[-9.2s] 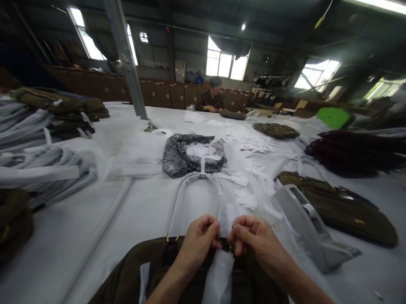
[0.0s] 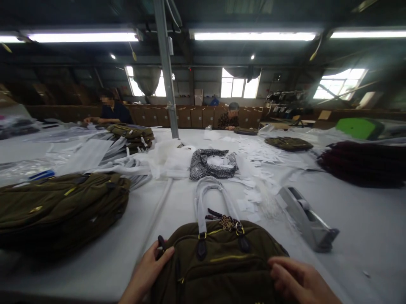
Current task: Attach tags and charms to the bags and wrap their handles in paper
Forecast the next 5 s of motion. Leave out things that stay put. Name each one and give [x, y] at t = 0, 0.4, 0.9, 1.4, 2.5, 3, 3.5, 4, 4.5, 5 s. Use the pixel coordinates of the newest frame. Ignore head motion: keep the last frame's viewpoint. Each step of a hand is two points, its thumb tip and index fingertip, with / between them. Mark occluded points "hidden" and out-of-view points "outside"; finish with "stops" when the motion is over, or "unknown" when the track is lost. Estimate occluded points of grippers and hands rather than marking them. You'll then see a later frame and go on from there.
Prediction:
olive handbag with gold charm: hidden [218, 260] [221, 237] [188, 224] [240, 201] [242, 201] [250, 204] [253, 206] [251, 206] [246, 215]
white paper tie strip: hidden hidden hidden hidden [236, 176] [244, 179] [253, 169] [254, 175] [244, 170] [242, 182]

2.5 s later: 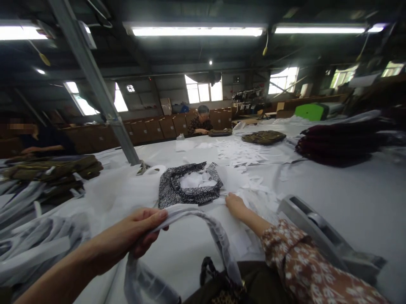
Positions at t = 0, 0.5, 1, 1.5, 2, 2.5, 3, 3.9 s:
olive handbag with gold charm: [244, 285] [249, 293] [266, 299] [272, 292] [269, 297] outside outside hidden
white paper tie strip: [223, 197] [234, 199] [241, 185] [244, 194] [230, 191] [228, 237] [211, 270] [207, 293]
left hand: [166, 211]/[163, 228] [167, 215]/[164, 232] [175, 218]/[171, 236] [181, 214]/[175, 231] [184, 212]/[176, 228] [187, 221]/[178, 242] unknown
right hand: [229, 203]/[227, 204] [238, 195]/[236, 196] [246, 184]/[245, 185] [244, 192]/[245, 195] [248, 187]/[244, 189] [265, 283]/[244, 256] [227, 302]/outside unknown

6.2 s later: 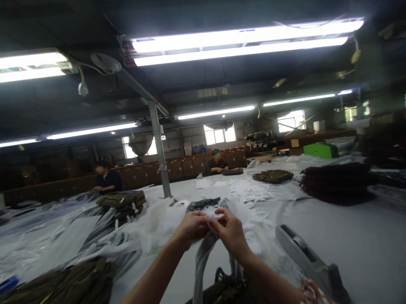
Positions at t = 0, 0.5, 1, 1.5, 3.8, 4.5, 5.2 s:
olive handbag with gold charm: [232, 291] [219, 281] outside outside outside stops
white paper tie strip: [211, 215] [208, 212] [209, 201] [209, 224] stops
small white wrapping paper: hidden hidden hidden hidden [260, 262] [212, 289] outside
left hand: [212, 219]/[208, 219] [203, 203]/[203, 206] [202, 195]/[202, 199] unknown
right hand: [211, 219]/[212, 215] [211, 220]/[211, 224] [207, 223]/[200, 220] [226, 253]/[228, 242] [265, 271]/[263, 275] [210, 293]/[215, 297] outside

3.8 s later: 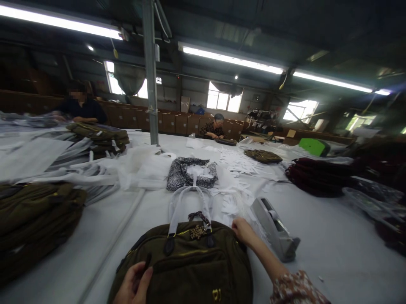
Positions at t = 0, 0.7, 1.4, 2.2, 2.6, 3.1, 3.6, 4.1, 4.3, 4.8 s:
small white wrapping paper: [233, 221] [187, 237] [154, 246] [142, 263] [142, 267] [140, 264] [145, 261] stops
left hand: [150, 266]/[147, 262] [146, 275]/[147, 274] [144, 277]/[149, 274] [139, 276]/[139, 264] [141, 272]/[144, 277] [143, 271]/[147, 269] stops
right hand: [235, 228]/[232, 231] [185, 240]/[187, 242] [148, 251]/[154, 246] [143, 269]/[139, 260] [146, 262]/[150, 249] [135, 273]/[139, 272] [144, 264]/[144, 266] [146, 262]/[144, 268] [145, 265]/[143, 269] [149, 263]/[146, 269]

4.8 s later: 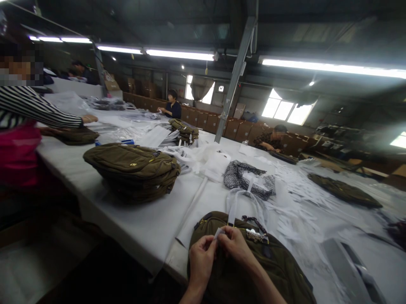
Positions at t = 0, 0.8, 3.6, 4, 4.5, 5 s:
piece of clear tape: hidden hidden outside [243, 258] [219, 240] [221, 239]
left hand: [218, 238]/[218, 240] [220, 252]/[226, 243] [225, 246]/[219, 241] [222, 242]/[221, 245] [220, 240]/[220, 245] [218, 240]/[220, 243]
right hand: [221, 236]/[218, 239] [220, 230]/[221, 238] outside [247, 260]/[243, 265] [222, 240]/[221, 248] [220, 239]/[219, 244]

